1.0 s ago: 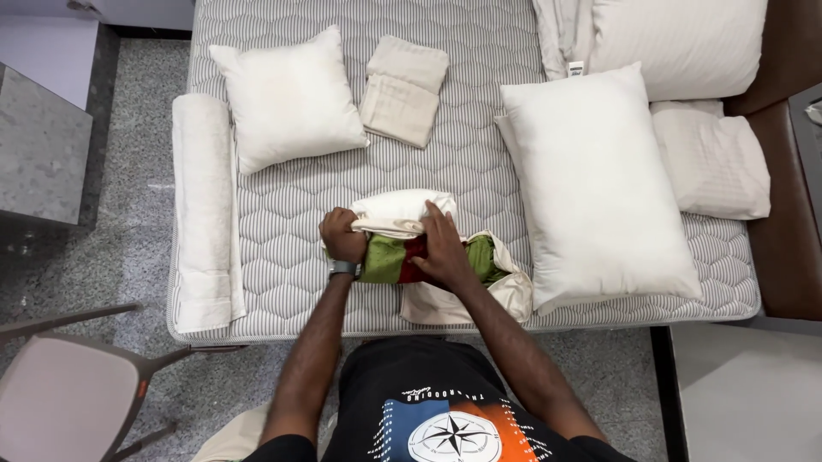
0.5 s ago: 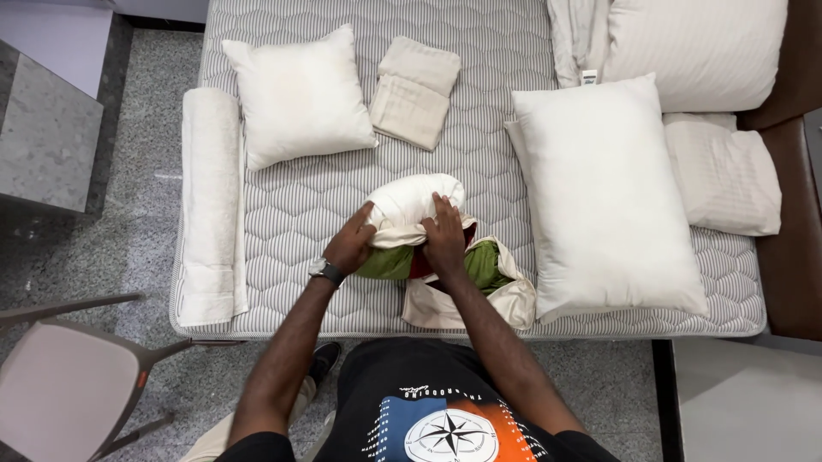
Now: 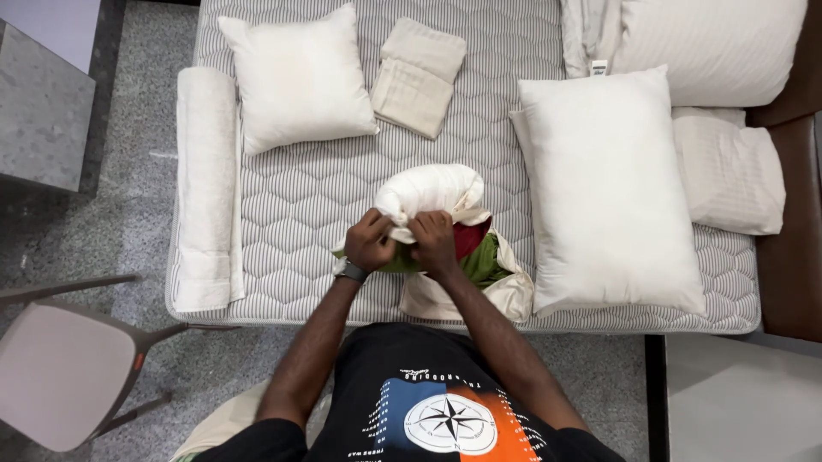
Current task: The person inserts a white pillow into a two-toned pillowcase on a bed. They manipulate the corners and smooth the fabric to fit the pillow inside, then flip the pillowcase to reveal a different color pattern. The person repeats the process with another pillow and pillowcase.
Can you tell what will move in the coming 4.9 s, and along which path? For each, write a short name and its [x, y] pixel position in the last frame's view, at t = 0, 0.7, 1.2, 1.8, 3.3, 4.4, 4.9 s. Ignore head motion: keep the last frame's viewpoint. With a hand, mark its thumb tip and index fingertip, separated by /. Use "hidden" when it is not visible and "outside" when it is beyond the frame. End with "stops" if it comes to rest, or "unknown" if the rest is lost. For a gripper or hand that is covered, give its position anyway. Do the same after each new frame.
small white pillow with pink tint: [424, 199] [415, 187] [391, 200] [380, 177] [360, 205] [409, 220] [303, 144]
red, green and cream pillowcase: [424, 246] [402, 241] [424, 244] [450, 180] [433, 184] [468, 188] [487, 194]
left hand: [392, 233]/[392, 221] [381, 152]/[382, 151] [375, 207]/[388, 208] [376, 215]/[343, 155] [331, 186]/[320, 173] [375, 218]/[351, 193] [312, 210]/[299, 202]
right hand: [413, 240]/[411, 222] [419, 250]/[407, 237] [462, 211]/[457, 214] [429, 209]/[422, 198] [442, 209]/[482, 178] [467, 176]/[467, 174] [525, 185]/[550, 191]

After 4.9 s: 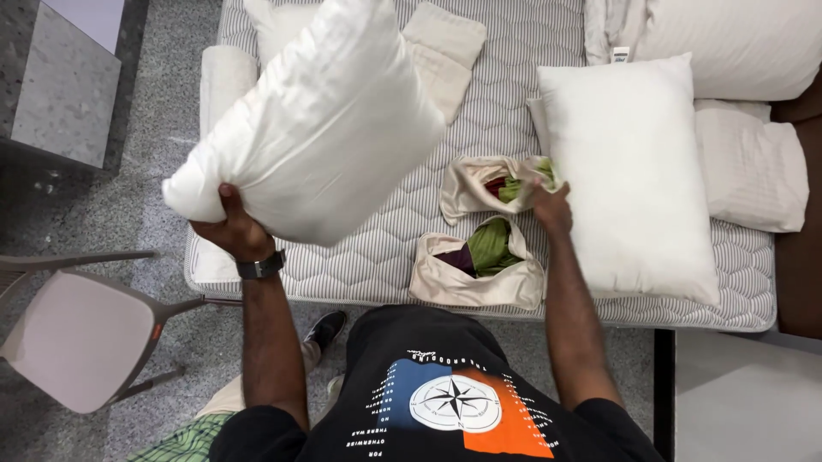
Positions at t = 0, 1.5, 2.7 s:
small white pillow with pink tint: [315, 128] [306, 203] [306, 203]
purple, green and cream pillowcase: [477, 267] [468, 188] [440, 278]
left hand: [321, 194]/[308, 185] [377, 164]/[369, 159] [393, 283]/[380, 282]
right hand: [533, 179]/[558, 187] [571, 196]/[599, 185] [459, 250]/[461, 244]

